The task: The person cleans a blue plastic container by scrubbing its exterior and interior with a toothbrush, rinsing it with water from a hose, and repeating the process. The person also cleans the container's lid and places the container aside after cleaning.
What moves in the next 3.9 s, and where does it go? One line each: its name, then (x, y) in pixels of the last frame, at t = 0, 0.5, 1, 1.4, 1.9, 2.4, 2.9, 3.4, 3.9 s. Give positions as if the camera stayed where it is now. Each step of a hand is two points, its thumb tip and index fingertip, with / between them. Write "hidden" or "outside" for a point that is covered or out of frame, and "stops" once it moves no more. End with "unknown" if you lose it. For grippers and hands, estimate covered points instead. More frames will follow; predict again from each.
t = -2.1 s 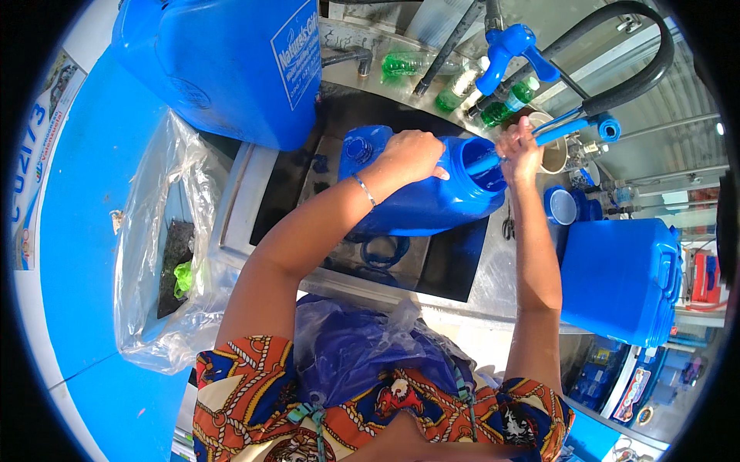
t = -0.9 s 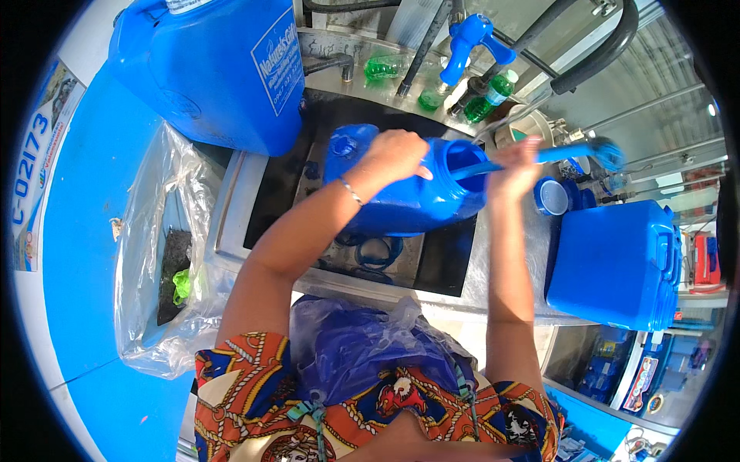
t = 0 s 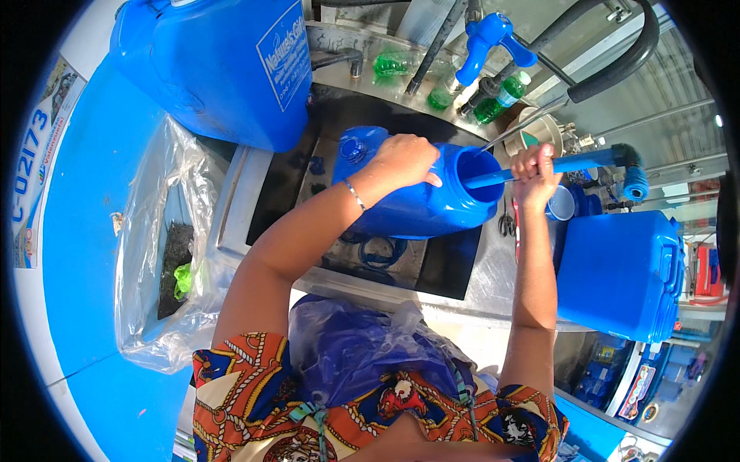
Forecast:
long blue pipe-handled brush: (515, 173) (514, 147) (503, 142) (510, 156) (504, 155) (515, 157) (563, 170) (583, 185) (625, 210)
small blue screw cap: (351, 149) (345, 155) (346, 154) (354, 152) (338, 152) (343, 152) (340, 164) (402, 206) (455, 245)
left hand: (437, 186)/(424, 165) (433, 181)/(417, 163) (434, 186)/(419, 166) (437, 188)/(424, 168) (426, 182)/(411, 162) (428, 184)/(414, 163) (432, 174)/(413, 159) (463, 210)/(447, 213) (476, 179)/(474, 183)
right hand: (543, 149)/(534, 165) (536, 117)/(526, 131) (528, 103)/(522, 120) (532, 126)/(523, 142) (511, 125)/(505, 139) (531, 119)/(526, 141) (674, 175)/(656, 184) (682, 186)/(660, 193) unknown

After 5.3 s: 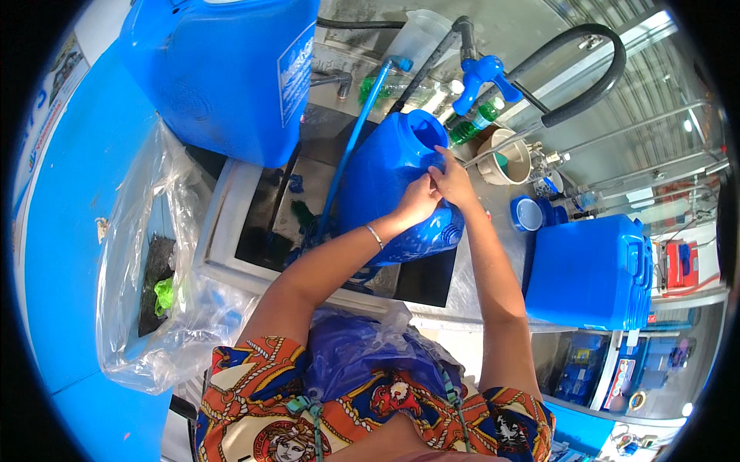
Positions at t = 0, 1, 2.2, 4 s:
blue plastic water container: (399, 188) (379, 178) stops
small blue screw cap: (451, 236) (457, 177) (448, 171) (447, 165)
left hand: (443, 191)/(436, 182) (420, 178)/(420, 167) (409, 170)/(415, 162) (432, 170)/(432, 151)
right hand: (427, 170)/(437, 148) (458, 161)/(465, 166) (441, 188)/(447, 179) (456, 162)/(453, 153)

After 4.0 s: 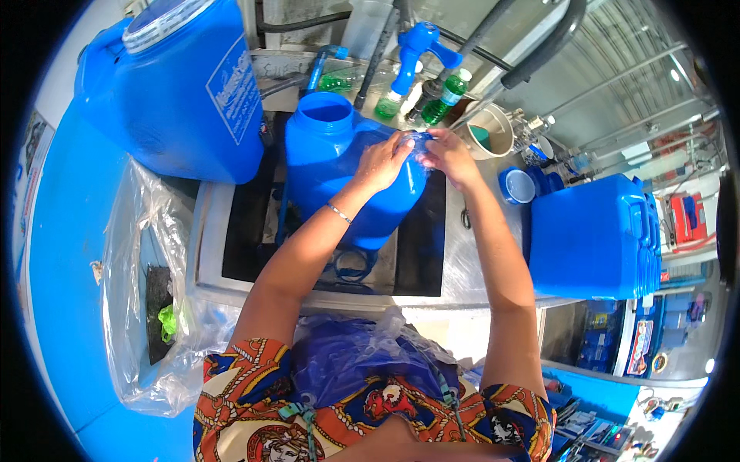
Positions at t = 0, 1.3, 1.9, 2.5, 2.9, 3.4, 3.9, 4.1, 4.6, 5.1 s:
blue plastic water container: (353, 173) (370, 162) stops
red and white toothbrush: hidden (425, 178) (428, 185) (482, 203) stops
small blue screw cap: (419, 144) (407, 156) (411, 156) (405, 172) (405, 162) (397, 162) (402, 170) (394, 156) (402, 168) (397, 170)
left hand: (404, 153)/(401, 132) (407, 165)/(405, 145) (407, 167)/(410, 149) (412, 182)/(414, 174) (409, 172)/(408, 155) (400, 168)/(402, 164) (401, 177)/(404, 170) (397, 162)/(394, 152) (399, 172)/(395, 166) (390, 174)/(390, 162)
right hand: (427, 140)/(423, 131) (436, 201)/(427, 183) (435, 204)/(425, 186) (483, 218)/(484, 200) (409, 162)/(413, 160) (409, 164)/(409, 163) (420, 158)/(418, 154) (419, 154)/(421, 150) (425, 143)/(429, 140) (431, 140)/(437, 136)

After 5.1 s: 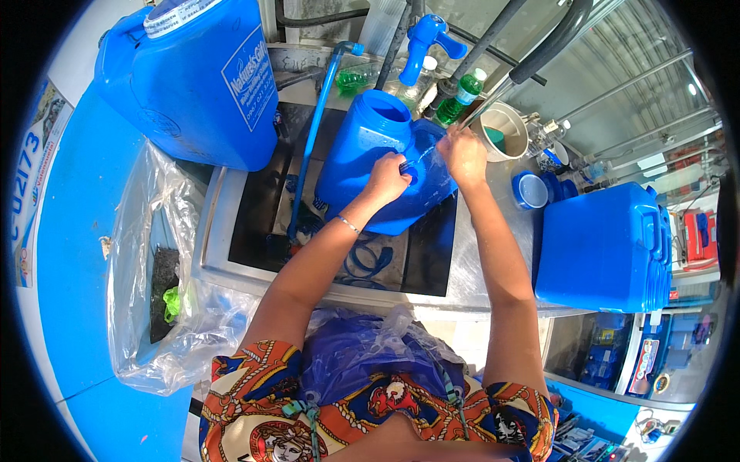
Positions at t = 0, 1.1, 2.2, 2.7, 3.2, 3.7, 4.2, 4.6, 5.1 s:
red and white toothbrush: (492, 214) (492, 214) (449, 161) (447, 155) (453, 150) (449, 154) (450, 156) (454, 156) (450, 163)
small blue screw cap: (409, 171) (429, 184) (416, 159) (419, 159) stops
left hand: (402, 175)/(403, 163) (431, 175)/(432, 171) (419, 167)/(418, 154) stops
right hand: (444, 142)/(450, 138) (437, 184)/(438, 174) (461, 176)/(442, 160) (465, 168)/(442, 155) (467, 165)/(445, 152) (466, 165)/(445, 154) (470, 164)/(448, 151) (470, 169)/(452, 155) (471, 173)/(452, 156)

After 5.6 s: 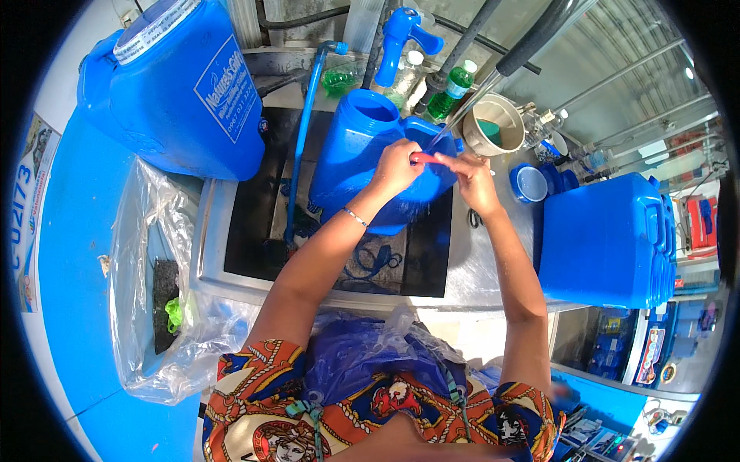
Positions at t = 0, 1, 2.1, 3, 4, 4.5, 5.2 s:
blue plastic water container: (376, 162) (376, 162) (376, 162) (380, 161) (362, 166) (346, 176) (347, 173)
red and white toothbrush: (442, 161) (446, 150) (448, 160) (491, 202) (497, 216) (499, 223) (499, 223)
small blue screw cap: (417, 158) (414, 153) (417, 154) (431, 164) (456, 131) (421, 166) (428, 163)
left hand: (419, 165)/(417, 155) (419, 167)/(410, 140) (418, 165)/(417, 141) (434, 178)/(434, 157) (363, 159)/(373, 122) (381, 161)/(383, 151) (391, 151)/(392, 148)
right hand: (462, 168)/(445, 153) (465, 159)/(445, 145) (461, 170)/(446, 154) (490, 204)/(495, 189) (454, 130)/(447, 113) (416, 177)/(416, 153) (421, 163)/(433, 156)

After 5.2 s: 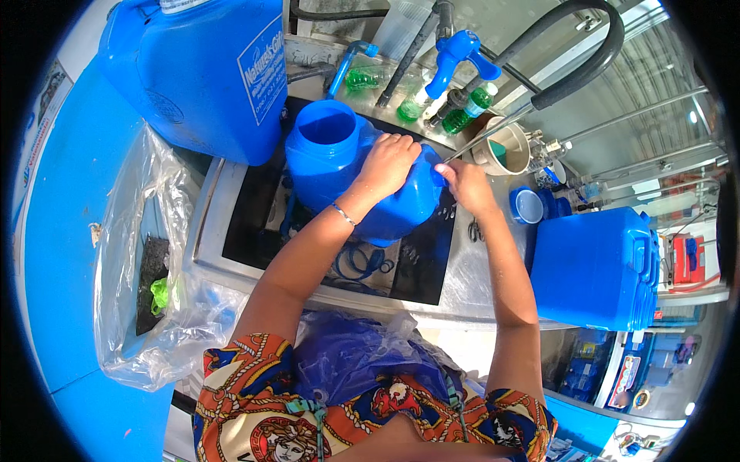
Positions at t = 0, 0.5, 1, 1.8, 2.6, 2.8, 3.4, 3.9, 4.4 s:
blue plastic water container: (362, 173) (362, 176) (367, 175) (411, 219) (413, 199) (396, 169) (361, 214) (373, 208) (357, 213)
small blue screw cap: (441, 174) (442, 177) (444, 180) (440, 285) hidden hidden hidden hidden (459, 293)
left hand: (409, 158)/(410, 156) (410, 159)/(413, 156) (416, 163)/(419, 159) (381, 218)/(383, 204) (327, 133)/(322, 155) (330, 88)/(308, 121) (350, 89)/(323, 109) (343, 83)/(322, 104) (302, 110)/(284, 138)
right hand: (434, 174)/(446, 168) (440, 169)/(447, 168) (442, 180)/(451, 176) (439, 224)/(440, 227) (491, 235)/(492, 224) (470, 217)/(471, 206) (407, 249)/(400, 243) (402, 255)/(396, 249) (428, 236)/(423, 229)

